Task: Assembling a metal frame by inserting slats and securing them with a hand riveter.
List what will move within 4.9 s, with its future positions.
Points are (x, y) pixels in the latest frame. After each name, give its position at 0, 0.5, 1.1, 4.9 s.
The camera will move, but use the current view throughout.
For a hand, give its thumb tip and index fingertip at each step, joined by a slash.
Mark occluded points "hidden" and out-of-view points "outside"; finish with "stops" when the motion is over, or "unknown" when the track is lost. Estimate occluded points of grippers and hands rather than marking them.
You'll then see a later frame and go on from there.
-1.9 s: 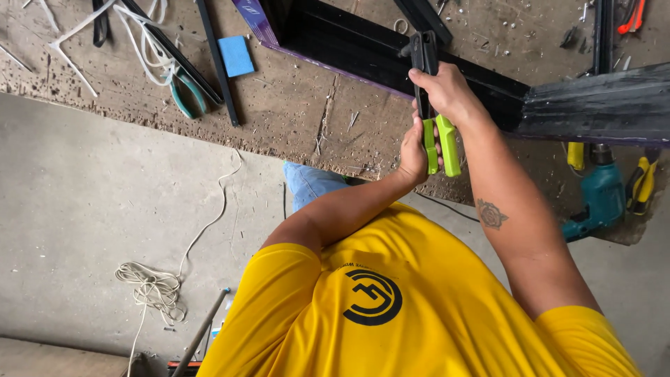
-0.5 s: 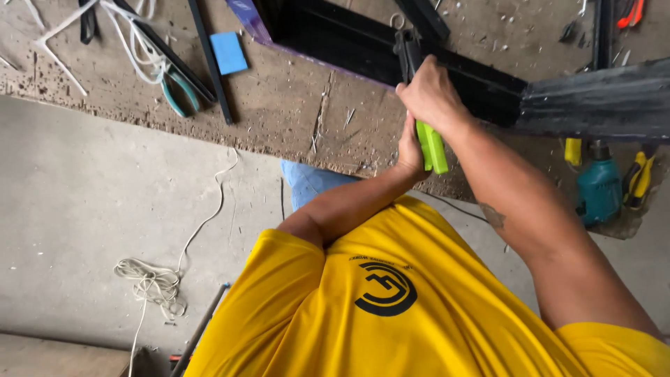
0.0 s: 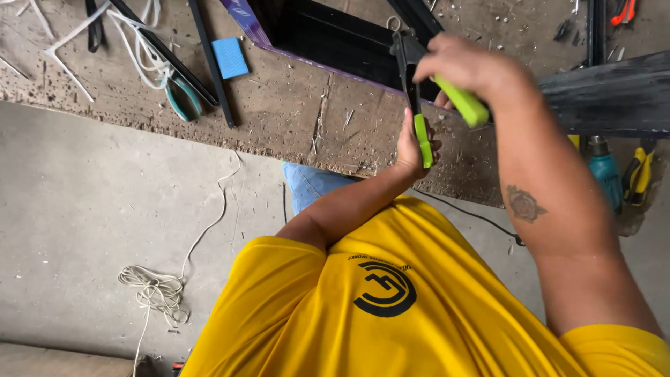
hand riveter with green handles: (421, 89) (415, 97) (418, 100) outside
black metal frame with purple film: (377, 54) (377, 54) (377, 54) (418, 84)
left hand: (408, 108)/(425, 131) (407, 107)/(433, 127) (399, 110)/(427, 107) unknown
right hand: (415, 79)/(429, 49) (399, 80)/(411, 80) (396, 95)/(407, 101) (544, 124)/(591, 133)

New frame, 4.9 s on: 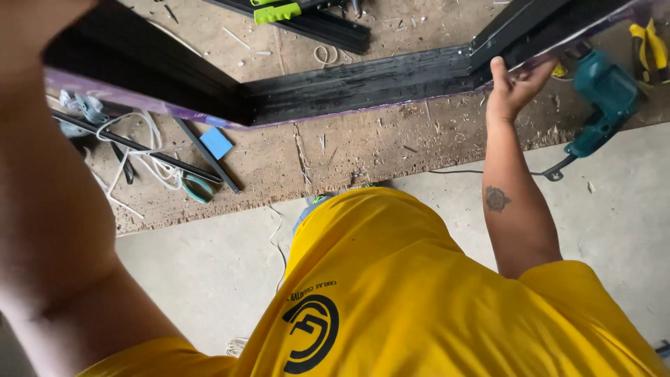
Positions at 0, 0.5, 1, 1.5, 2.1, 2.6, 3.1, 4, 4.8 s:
black metal slat: (325, 23) (325, 23) (318, 21) (314, 27) (319, 29) (360, 57) (339, 56) (341, 23) (278, 22)
right hand: (500, 58)/(548, 42) (520, 62)/(573, 48) (345, 49)/(345, 20) (349, 39)/(350, 29) (379, 81)/(377, 94) (396, 116)/(394, 134) (387, 114)/(392, 125) (372, 114)/(376, 110) (390, 93)/(387, 60)

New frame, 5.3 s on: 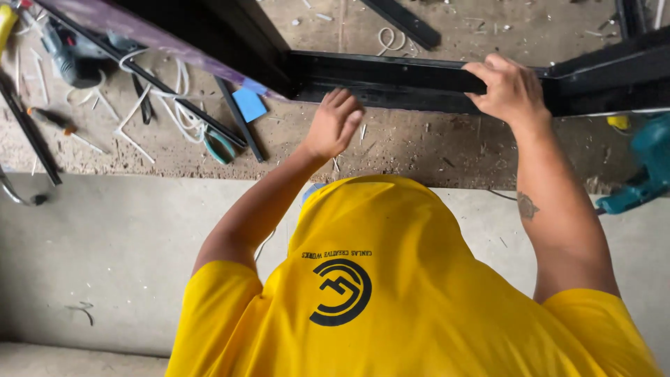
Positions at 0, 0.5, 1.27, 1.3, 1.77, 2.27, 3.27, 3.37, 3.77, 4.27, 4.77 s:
black metal slat: (424, 75) (427, 75) (437, 55) (436, 55) (462, 55) (489, 49) (466, 82) (472, 81) (536, 18) (581, 39) (581, 39)
black metal slat: (403, 21) (403, 21) (403, 21) (403, 21) (403, 21) (403, 21) (403, 21) (403, 21) (403, 21) outside (471, 14)
left hand: (360, 114)/(361, 116) (407, 93)/(408, 52) (414, 71)/(422, 35) (414, 70)/(422, 34) (407, 75)/(418, 37) (395, 73)/(414, 36) (405, 104)/(424, 66) (407, 98)/(424, 66) (397, 80)/(404, 49) (362, 115)/(363, 91) (326, 76)/(321, 55)
right hand: (467, 93)/(467, 66) (472, 91)/(473, 63) (487, 80)/(490, 46) (486, 79)/(490, 45) (491, 80)/(500, 31) unknown

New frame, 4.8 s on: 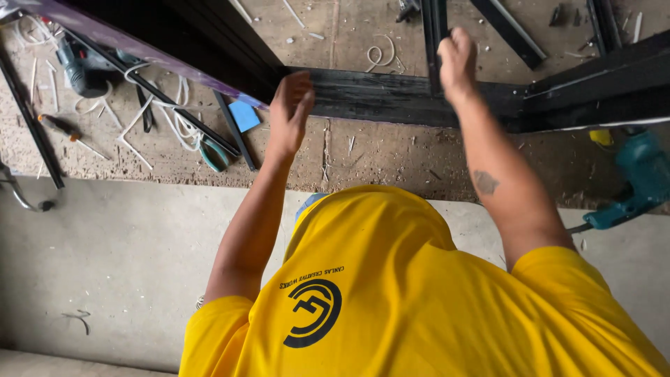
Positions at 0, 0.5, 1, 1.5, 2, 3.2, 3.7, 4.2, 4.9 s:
black metal slat: (434, 37) (469, 89) (433, 105) (423, 93) (550, 115) (548, 132) (457, 97) (430, 87) (441, 107)
left hand: (313, 91)/(310, 72) (410, 99)/(403, 75) (377, 122)/(366, 101) (373, 117)/(359, 97) (405, 108)/(403, 91) (427, 71)/(397, 86) (346, 54)/(413, 98) (381, 113)/(387, 73) (361, 114)/(374, 83)
right hand: (441, 44)/(450, 43) (352, 140)/(356, 122) (434, 153)/(435, 145) (486, 131)/(490, 124) (501, 85)/(481, 69) (480, 78)/(469, 69) unknown

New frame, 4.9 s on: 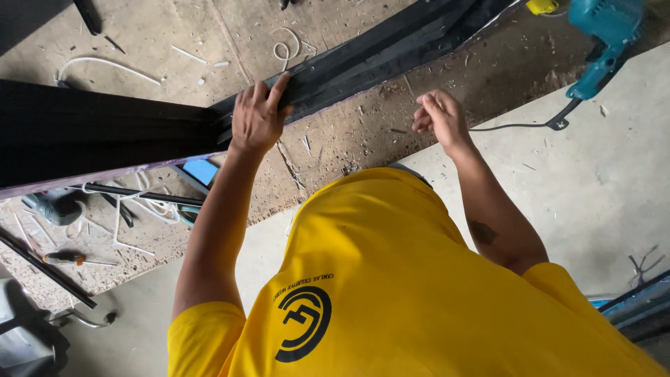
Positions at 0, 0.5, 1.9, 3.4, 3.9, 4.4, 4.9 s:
black metal slat: (340, 68) (345, 68) (328, 40) (326, 86) (330, 86) (327, 86) (364, 67)
left hand: (293, 109)/(287, 75) (295, 107)/(288, 72) (279, 100)/(280, 74) (276, 107)/(282, 95) (286, 108)/(284, 98) (287, 107)/(284, 100) (371, 84)/(364, 42)
right hand: (426, 95)/(419, 100) (395, 94)/(392, 99) (370, 53)/(379, 37) (367, 70)/(354, 43) (361, 71)/(356, 43) (355, 47)/outside (391, 96)/(396, 77)

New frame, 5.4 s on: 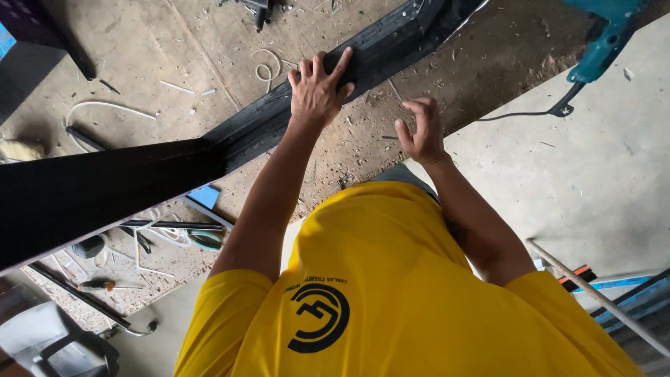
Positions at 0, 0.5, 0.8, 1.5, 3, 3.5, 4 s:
black metal frame with purple film: (272, 117) (272, 117) (272, 117) (319, 78) (318, 89) (318, 91) (293, 114)
black metal slat: (340, 82) (337, 81) (337, 80) (336, 90) hidden hidden outside
left hand: (353, 84)/(347, 48) (352, 84)/(348, 47) (351, 86)/(351, 51) (376, 76)/(362, 69) unknown
right hand: (400, 119)/(403, 103) (387, 117)/(390, 102) (384, 105)/(389, 87) (447, 4)/outside (442, 5)/outside (436, 16)/outside outside

